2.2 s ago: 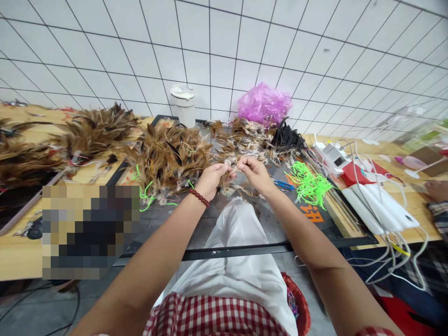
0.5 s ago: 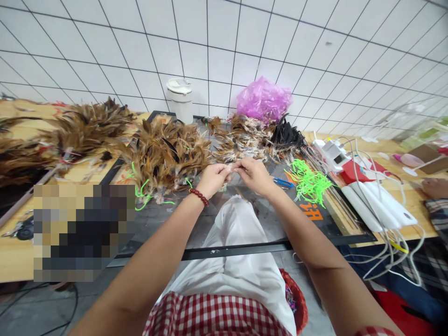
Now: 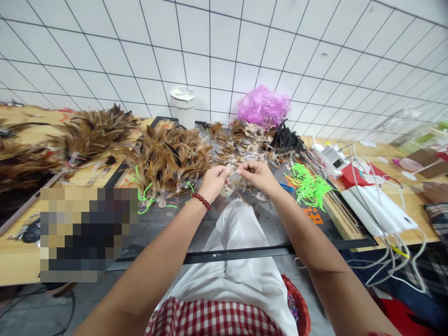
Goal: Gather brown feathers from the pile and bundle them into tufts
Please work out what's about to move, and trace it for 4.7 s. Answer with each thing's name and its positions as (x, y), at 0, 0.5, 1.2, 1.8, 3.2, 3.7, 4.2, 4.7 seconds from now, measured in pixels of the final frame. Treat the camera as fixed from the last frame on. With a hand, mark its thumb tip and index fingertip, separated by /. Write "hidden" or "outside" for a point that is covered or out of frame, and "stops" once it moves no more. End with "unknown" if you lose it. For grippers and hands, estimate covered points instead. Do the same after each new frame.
left hand: (230, 170)/(230, 177) (230, 166)/(230, 173) (224, 164)/(227, 169) (234, 170)/(233, 179) (236, 165)/(234, 174) (239, 168)/(236, 177) (229, 164)/(227, 172) (229, 163)/(226, 170)
right hand: (236, 172)/(238, 172) (241, 168)/(239, 169) (240, 174)/(236, 175) (239, 173)/(235, 160) (236, 168)/(237, 171) (237, 168)/(232, 166) (237, 174)/(237, 174) (239, 170)/(240, 170)

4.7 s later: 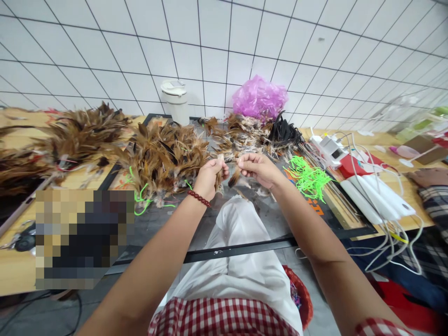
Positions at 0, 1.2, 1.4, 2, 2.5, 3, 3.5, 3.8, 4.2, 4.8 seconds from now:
small brown feather tuft: (221, 174) (225, 172) (231, 174) (219, 174) (226, 177) (238, 174) (241, 175) (238, 178) (242, 178) (248, 169)
left hand: (226, 159)/(224, 166) (231, 160)/(230, 169) (237, 166)/(235, 174) (224, 159)/(224, 165) (233, 164)/(231, 171) (242, 171)/(238, 178) (247, 175)/(242, 181) (247, 176)/(241, 182) (248, 178)/(244, 183) (251, 161)/(252, 158)
right hand: (237, 165)/(238, 165) (249, 181)/(245, 183) (245, 171)/(238, 168) (234, 196)/(237, 191) (260, 172)/(255, 168) (244, 167)/(237, 166) (250, 166)/(239, 162) (242, 171)/(234, 172) (247, 167)/(243, 172) (256, 162)/(251, 165)

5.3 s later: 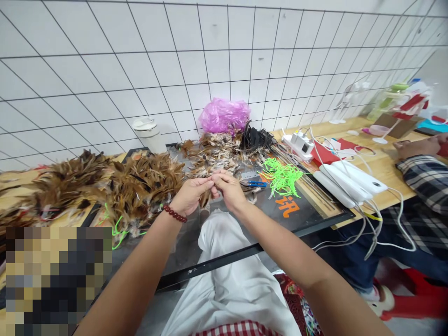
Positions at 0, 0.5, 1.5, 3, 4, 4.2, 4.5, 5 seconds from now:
left hand: (217, 182)/(216, 191) (211, 184)/(211, 191) (204, 182)/(206, 187) (202, 182)/(205, 187) (205, 185)/(208, 189) (205, 186)/(207, 190) (206, 184)/(208, 189) (209, 187)/(211, 193)
right hand: (213, 176)/(211, 180) (210, 176)/(206, 182) (236, 165)/(237, 168) (213, 176)/(214, 178) (210, 181)/(212, 181) (209, 182)/(212, 181) stops

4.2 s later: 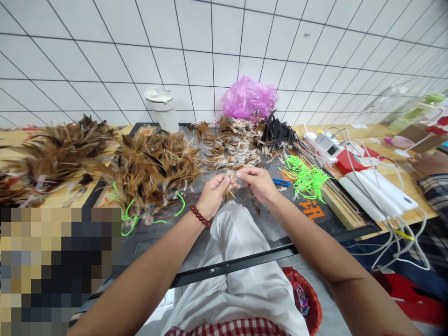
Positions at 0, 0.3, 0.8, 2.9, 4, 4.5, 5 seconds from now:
left hand: (233, 178)/(233, 183) (233, 176)/(233, 181) (237, 180)/(236, 187) (224, 171)/(223, 179) (238, 180)/(236, 189) stops

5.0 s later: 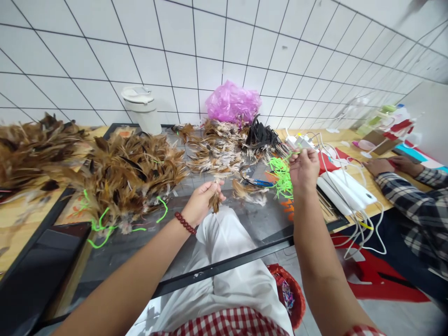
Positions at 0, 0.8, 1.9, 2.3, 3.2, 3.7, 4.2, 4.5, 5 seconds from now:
small brown feather tuft: (215, 198) (216, 197) (216, 197) (215, 198) (211, 184) (209, 189) (221, 197) (219, 196) (209, 187)
thin white tie: hidden hidden hidden hidden (216, 180) (220, 188) (220, 189) (219, 184) (212, 183)
left hand: (221, 184)/(219, 192) (222, 184)/(220, 192) (223, 184)/(220, 193) (222, 185)/(220, 192) (212, 180)/(214, 190) (211, 183)/(213, 191) (225, 195)/(224, 205) (224, 190)/(222, 202) (212, 179)/(212, 188)
right hand: (302, 149)/(305, 151) (287, 185)/(283, 183) (277, 176)/(279, 176) (286, 168)/(287, 161) (217, 183)/(215, 185) (227, 189)/(227, 193) (221, 185)/(219, 190) (221, 179)/(218, 183) (213, 188)/(215, 188)

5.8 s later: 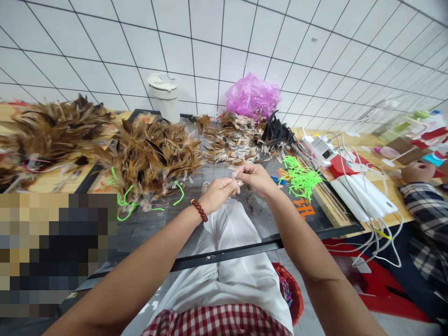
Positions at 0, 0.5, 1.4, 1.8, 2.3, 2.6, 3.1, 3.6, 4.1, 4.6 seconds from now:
small brown feather tuft: (234, 185) (228, 177) (226, 174) (229, 176) (223, 175) (227, 173) (226, 175) (223, 172) (223, 176) (227, 176)
thin white tie: (234, 176) (233, 172) (227, 167) (234, 172) (223, 170) (226, 169) stops
left hand: (241, 183)/(239, 195) (232, 172)/(229, 185) (230, 170)/(227, 181) (231, 174)/(227, 186) (228, 170)/(222, 183) (228, 169)/(225, 180) (230, 171)/(226, 182) (223, 166)/(224, 168) (222, 169)/(221, 172) (228, 174)/(228, 173)
right hand: (232, 175)/(234, 178) (241, 165)/(245, 165) (234, 171)/(232, 164) (238, 173)/(237, 175) (229, 175)/(228, 178) (228, 171)/(232, 176) (230, 174)/(229, 172) (235, 171)/(229, 173) (233, 178)/(222, 172) (231, 176)/(229, 168)

